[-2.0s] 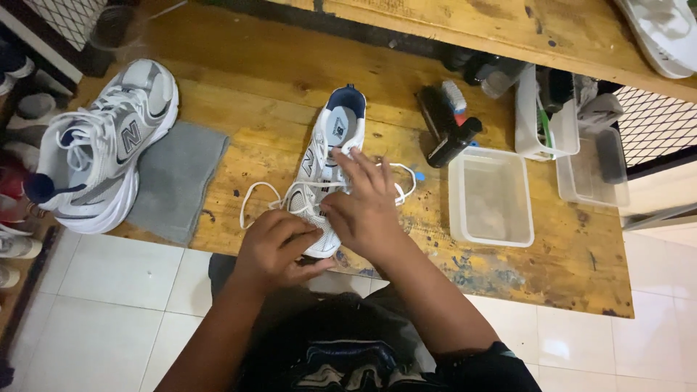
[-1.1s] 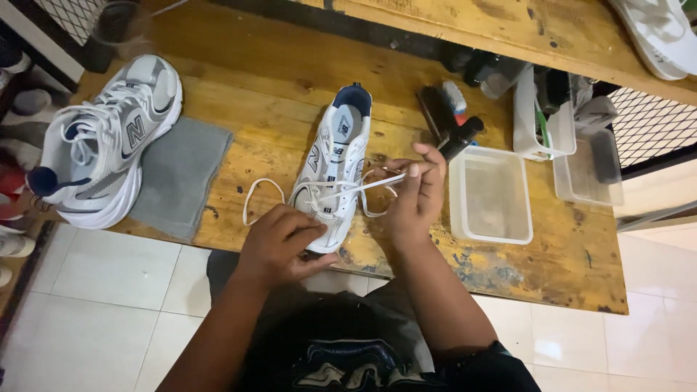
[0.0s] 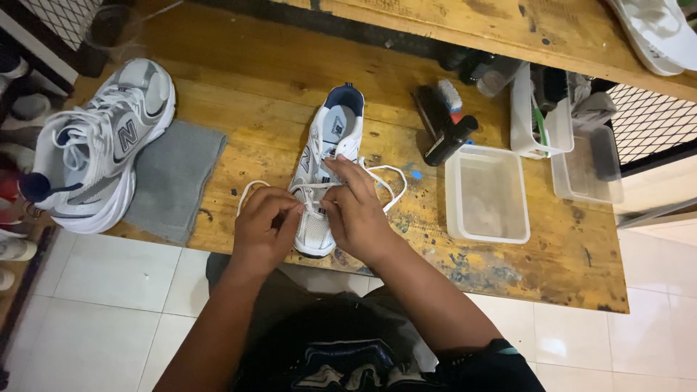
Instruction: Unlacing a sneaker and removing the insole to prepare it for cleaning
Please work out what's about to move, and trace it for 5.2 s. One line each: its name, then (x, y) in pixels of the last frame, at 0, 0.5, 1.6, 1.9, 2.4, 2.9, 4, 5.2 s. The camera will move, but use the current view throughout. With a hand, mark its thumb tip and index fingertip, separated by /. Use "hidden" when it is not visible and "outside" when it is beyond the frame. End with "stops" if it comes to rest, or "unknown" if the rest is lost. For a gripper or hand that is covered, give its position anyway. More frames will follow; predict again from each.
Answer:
white shoelace: (313, 194) (315, 191) (314, 192) (313, 191) (318, 185) (314, 188) (323, 181) (316, 187)
left hand: (298, 204)/(299, 204) (318, 207)/(307, 185) (298, 204)/(299, 198) (304, 205)/(304, 205) (319, 200)/(303, 204) (318, 201)/(290, 198) (310, 200)/(293, 185) (96, 194)/(61, 196)
right hand: (323, 199)/(327, 200) (324, 199)/(328, 201) (323, 204)/(324, 196) (320, 206)/(319, 203) (321, 202)/(331, 207) (316, 213)/(325, 212) (347, 188)/(350, 200) (343, 195)/(347, 200)

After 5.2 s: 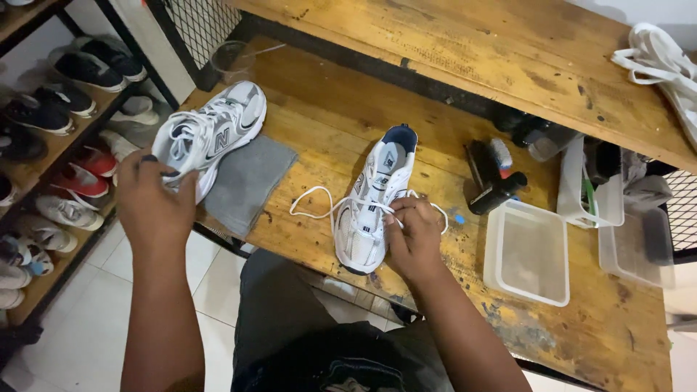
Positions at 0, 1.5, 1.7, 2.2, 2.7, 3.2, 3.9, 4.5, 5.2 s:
white and navy sneaker: (205, 139) (516, 2) (512, 3) (520, 9) (514, 34) stops
white shoelace: (368, 205) (390, 208) (391, 209) (384, 209) (399, 230) (362, 268) (345, 218) (373, 268) (321, 203)
left hand: (192, 174)/(168, 170) outside outside outside (389, 250)/(401, 225) (308, 293)/(307, 317) (322, 240)/(335, 225) (368, 271)/(356, 292) (170, 203)/(171, 240)
right hand: (390, 216)/(393, 221) (397, 218)/(402, 211) (397, 220)/(401, 214) (389, 219)/(397, 218) (393, 227)/(395, 230) (377, 259)/(383, 249) (368, 270)/(367, 263) (387, 281)/(388, 275) (446, 235)/(445, 233)

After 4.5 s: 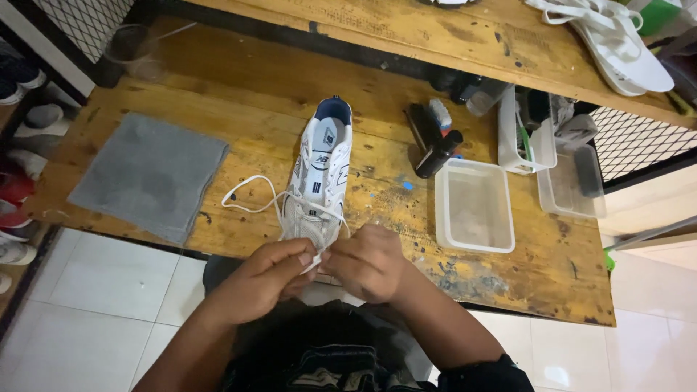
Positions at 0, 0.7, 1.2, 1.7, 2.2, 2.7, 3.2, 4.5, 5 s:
white shoelace: (314, 253) (243, 195) (313, 232) (309, 262) (171, 203) (283, 228) (315, 285) hidden hidden
left hand: (312, 256)/(303, 279) (58, 226)/(66, 268) (300, 244)/(307, 259) (279, 271)/(274, 294) outside/(32, 229) (284, 233)/(302, 254) (306, 295)/(305, 309) outside (265, 26)/(264, 28)
right hand: (326, 264)/(326, 258) (384, 205)/(383, 204) (317, 285)/(310, 279) (386, 214)/(383, 217) (364, 228)/(363, 220) (311, 296)/(302, 286) (318, 285)/(307, 269) (341, 251)/(346, 256) (340, 252)/(347, 260)

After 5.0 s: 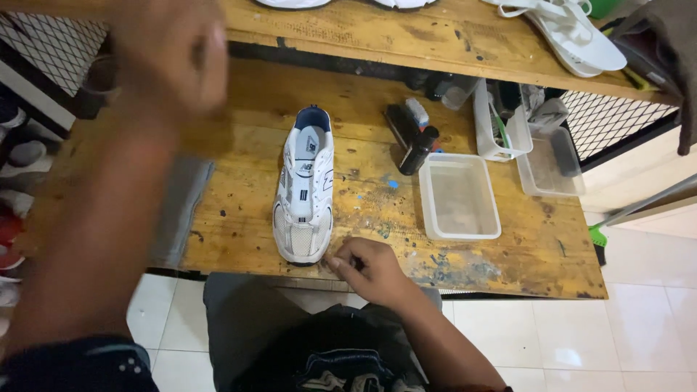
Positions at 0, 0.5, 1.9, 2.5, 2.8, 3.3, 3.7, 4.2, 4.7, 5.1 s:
left hand: (232, 48)/(232, 50) (300, 179)/(308, 157) (301, 265)/(305, 261) (291, 255)/(283, 251) (292, 248)/(281, 247) (275, 217)/(269, 206) (272, 188)/(264, 181) (273, 186)/(266, 179) (280, 212)/(285, 204) (254, 185)/(264, 181)
right hand: (331, 257)/(339, 264) (329, 236)/(332, 216) (323, 257)/(316, 238) (324, 255)/(317, 241) (323, 256)/(315, 241) (321, 259)/(319, 227) (320, 259)/(318, 225) (317, 257)/(316, 228) (315, 253)/(317, 225) (319, 254)/(321, 220)

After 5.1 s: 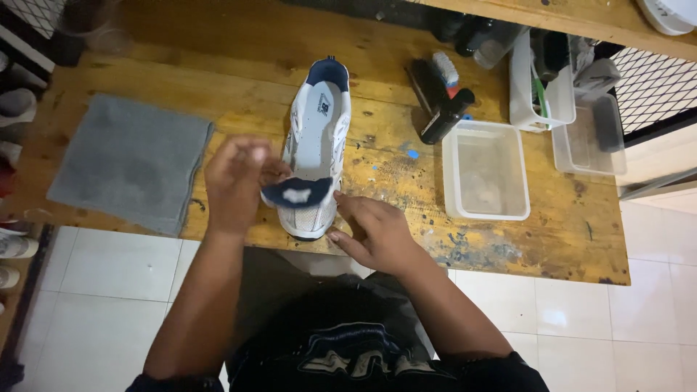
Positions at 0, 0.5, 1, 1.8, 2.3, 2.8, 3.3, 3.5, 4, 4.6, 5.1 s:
white and navy sneaker: (316, 149) (315, 154) (318, 158) (330, 156) (318, 162) (304, 169) (290, 172) (290, 172) (291, 171) (292, 170) (301, 176)
light grey insole: (317, 125) (317, 125) (317, 125) (334, 136) hidden hidden hidden hidden hidden hidden hidden
left hand: (258, 155)/(270, 149) (322, 183)/(296, 107) (315, 189)/(323, 137) (331, 177)/(299, 108) (286, 162)/(300, 136) (285, 190)/(285, 141) (270, 202)/(281, 138) (266, 203)/(278, 140) (262, 194)/(277, 141) (261, 189)/(280, 137) (273, 163)/(293, 145)
right hand: (329, 233)/(334, 197) (336, 234)/(346, 190) (349, 183)/(360, 148) (368, 163)/(358, 149) (367, 177)/(355, 157) (358, 180)/(352, 163) (347, 178)/(340, 174) (348, 179)/(341, 173) (351, 179)/(344, 169) (353, 181)/(344, 172) (382, 175)/(383, 150)

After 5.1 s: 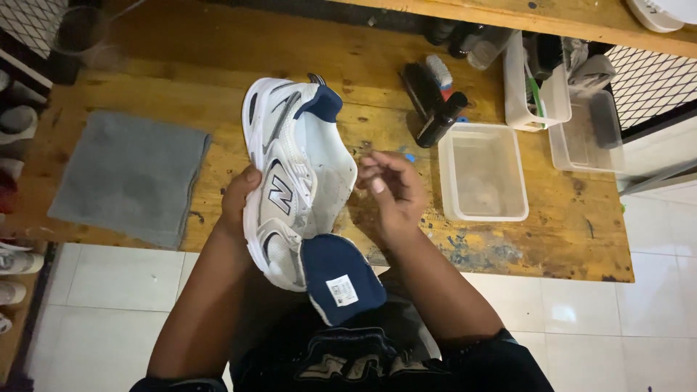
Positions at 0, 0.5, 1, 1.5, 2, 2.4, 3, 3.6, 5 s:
white and navy sneaker: (296, 183) (287, 177) (279, 180) (279, 180) (281, 177) (279, 176) (280, 176) (283, 172) (304, 169)
light grey insole: hidden (315, 167) (303, 171) (306, 171) (313, 166) (310, 164) (304, 166) (311, 162) outside
left hand: (267, 171)/(287, 153) (268, 183)/(286, 158) (264, 210)/(257, 147) (264, 212)/(252, 142) (264, 204)/(255, 143) (263, 202)/(256, 146) (260, 202)/(257, 151) (259, 186)/(266, 149) (275, 163)/(288, 152)
right hand: (375, 180)/(376, 154) (329, 197)/(315, 169) (322, 210)/(305, 167) (317, 208)/(304, 169) (314, 204)/(301, 172) (308, 204)/(294, 168) (305, 193)/(299, 178) (327, 205)/(330, 210) outside

